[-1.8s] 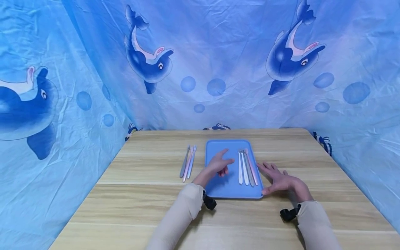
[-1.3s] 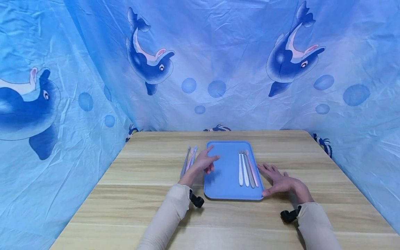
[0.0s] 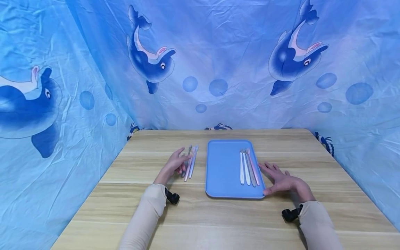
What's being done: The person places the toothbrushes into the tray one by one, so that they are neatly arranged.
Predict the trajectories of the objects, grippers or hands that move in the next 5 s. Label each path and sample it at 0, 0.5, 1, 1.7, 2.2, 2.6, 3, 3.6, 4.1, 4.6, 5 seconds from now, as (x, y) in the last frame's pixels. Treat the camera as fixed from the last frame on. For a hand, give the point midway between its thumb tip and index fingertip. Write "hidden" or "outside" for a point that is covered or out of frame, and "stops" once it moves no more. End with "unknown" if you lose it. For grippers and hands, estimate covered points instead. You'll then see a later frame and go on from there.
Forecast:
gray toothbrush: (187, 161) (187, 161) (187, 161) (185, 161) (183, 162) (183, 161) (182, 161) (183, 157) (187, 154) (195, 154) (203, 154)
left hand: (183, 153) (182, 155) (182, 158) (180, 159) (180, 160) (180, 160) (180, 159) (180, 154) (184, 152) (192, 152) (201, 152)

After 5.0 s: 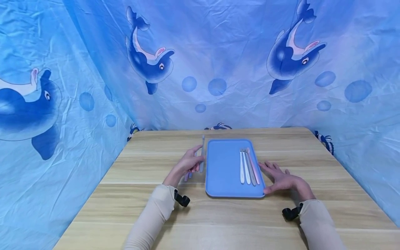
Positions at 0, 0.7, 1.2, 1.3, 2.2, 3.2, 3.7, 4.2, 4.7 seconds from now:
gray toothbrush: (202, 153) (217, 154) (225, 156) (227, 156) (236, 158) (237, 166) stops
left hand: (200, 152) (216, 153) (225, 153) (226, 153) (235, 157) (236, 163) stops

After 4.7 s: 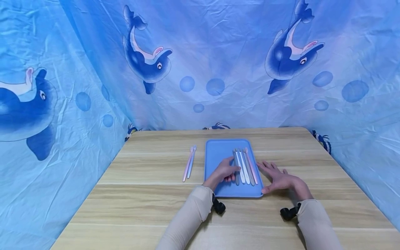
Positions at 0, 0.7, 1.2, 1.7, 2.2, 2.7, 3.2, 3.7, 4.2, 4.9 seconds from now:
left hand: (234, 163) (229, 152) (218, 150) (205, 150) (193, 150) (186, 152) (182, 157) (182, 162) (182, 163) (177, 163)

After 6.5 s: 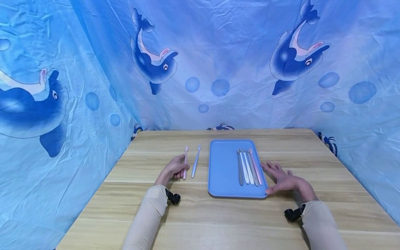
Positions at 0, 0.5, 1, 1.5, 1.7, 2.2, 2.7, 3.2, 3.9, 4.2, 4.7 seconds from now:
pink toothbrush: (186, 162) (186, 159) (187, 155) (193, 152) (194, 152) (204, 152) (210, 153) (219, 155) (228, 158) (230, 160) (234, 163)
left hand: (183, 162) (184, 158) (185, 153) (191, 150) (192, 150) (202, 151) (208, 152) (218, 154) (227, 157) (229, 158) (233, 161)

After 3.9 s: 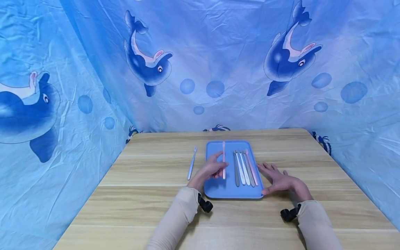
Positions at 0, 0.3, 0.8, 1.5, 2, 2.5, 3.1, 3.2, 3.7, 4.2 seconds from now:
pink toothbrush: (224, 160) (226, 161) (230, 164) (232, 166) stops
left hand: (223, 158) (225, 159) (229, 162) (231, 164) (232, 165) (232, 165) (232, 166) (232, 166) (230, 164) (223, 157)

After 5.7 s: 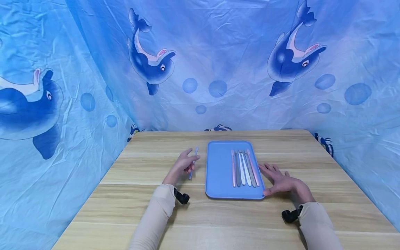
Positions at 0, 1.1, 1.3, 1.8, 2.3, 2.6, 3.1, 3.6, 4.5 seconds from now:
light blue toothbrush: (194, 162) (194, 162) (194, 163) (194, 162) (191, 162) (191, 163) (191, 161) (194, 157) (203, 153)
left hand: (192, 153) (188, 159) (188, 160) (188, 161) (189, 162) (189, 162) (188, 159) (192, 155) (201, 151)

